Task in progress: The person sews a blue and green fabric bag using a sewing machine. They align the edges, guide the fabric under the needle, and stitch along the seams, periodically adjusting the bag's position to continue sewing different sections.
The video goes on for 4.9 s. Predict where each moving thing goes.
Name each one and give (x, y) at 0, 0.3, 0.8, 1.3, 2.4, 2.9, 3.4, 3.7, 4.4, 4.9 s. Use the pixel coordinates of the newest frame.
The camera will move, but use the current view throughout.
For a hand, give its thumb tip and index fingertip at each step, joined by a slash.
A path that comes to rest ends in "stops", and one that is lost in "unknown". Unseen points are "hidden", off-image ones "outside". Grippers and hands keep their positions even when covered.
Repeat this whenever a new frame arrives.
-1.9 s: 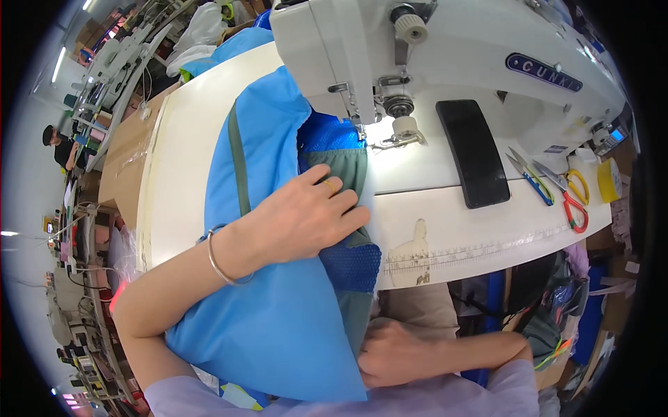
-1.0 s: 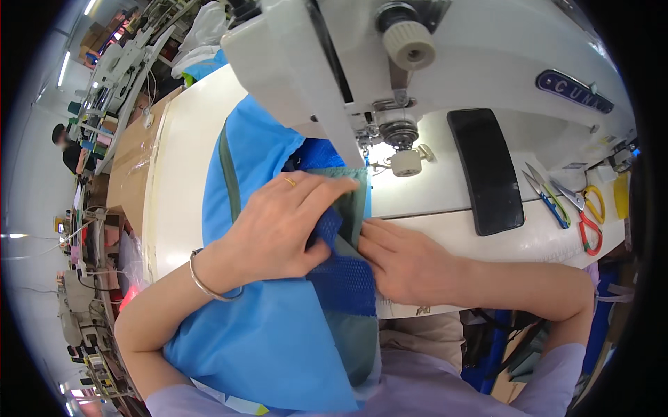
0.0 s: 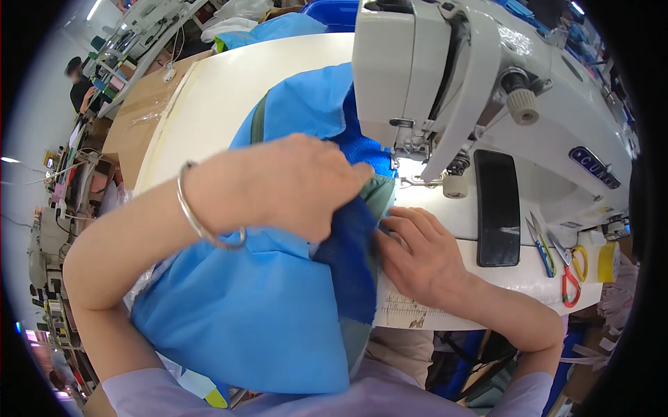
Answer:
blue and green fabric bag: (290, 242) (291, 241) (292, 232) (299, 233) (288, 236) (292, 237) (291, 234) (293, 231) (297, 224) (299, 221)
left hand: (306, 213)/(343, 185) (334, 185)/(351, 183) (348, 196)/(359, 181) (365, 228)/(389, 194) (348, 195)/(349, 185) (368, 183)/(366, 175) (368, 180)/(361, 168) (378, 176)/(371, 162) (359, 187)/(376, 174) (361, 189)/(377, 176)
right hand: (390, 255)/(376, 224) (390, 262)/(373, 243) (394, 244)/(387, 230) (404, 224)/(388, 205) (393, 232)/(392, 208) (390, 265)/(388, 251) (395, 256)/(395, 245) (406, 226)/(406, 214) (397, 210)/(394, 178) (409, 221)/(395, 183)

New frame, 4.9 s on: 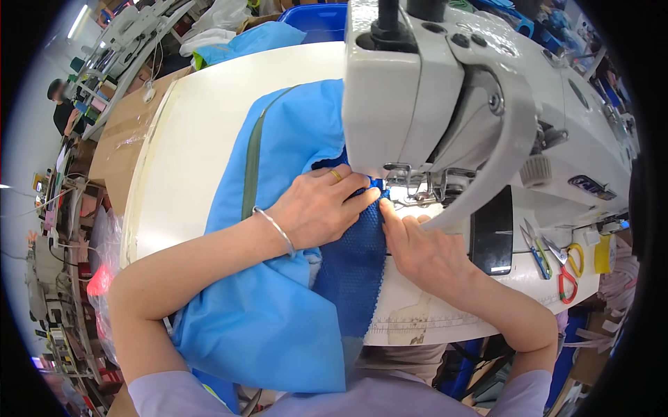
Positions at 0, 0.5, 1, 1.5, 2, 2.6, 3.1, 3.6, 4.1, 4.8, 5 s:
blue and green fabric bag: (292, 246) (295, 243) (296, 239) (302, 241) (302, 246) (308, 245) (310, 252) (292, 256) (278, 285) (287, 281) (287, 281)
left hand: (353, 209)/(369, 195) (354, 203)/(371, 190) (356, 200)/(371, 185) (361, 197)/(371, 185) (360, 205)/(373, 190) (362, 198)/(378, 179) (365, 206)/(379, 187) (341, 215)/(363, 193) (313, 303)/(313, 297) (354, 250)/(367, 251) (348, 257)/(355, 259)
right hand: (403, 238)/(388, 202) (396, 233)/(381, 202) (398, 235)/(383, 202) (397, 231)/(385, 206) (424, 209)/(426, 195) (464, 187)/(462, 173) (466, 181)/(463, 170) (391, 356)/(392, 347) (310, 377)/(324, 386) (352, 372)/(351, 358) (366, 347)/(363, 333)

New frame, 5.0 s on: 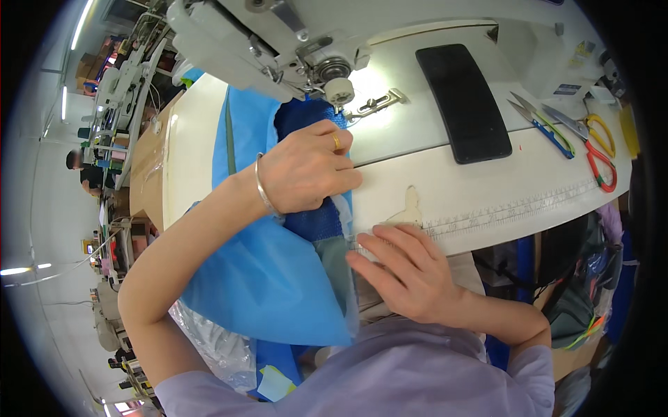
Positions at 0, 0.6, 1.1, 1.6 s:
left hand: (332, 186)/(334, 184) (323, 209)/(358, 198) (308, 178)/(330, 145) (307, 188)/(339, 158)
right hand: (371, 274)/(358, 256) (351, 288)/(343, 265) (338, 287)/(332, 268) (345, 293)/(339, 271)

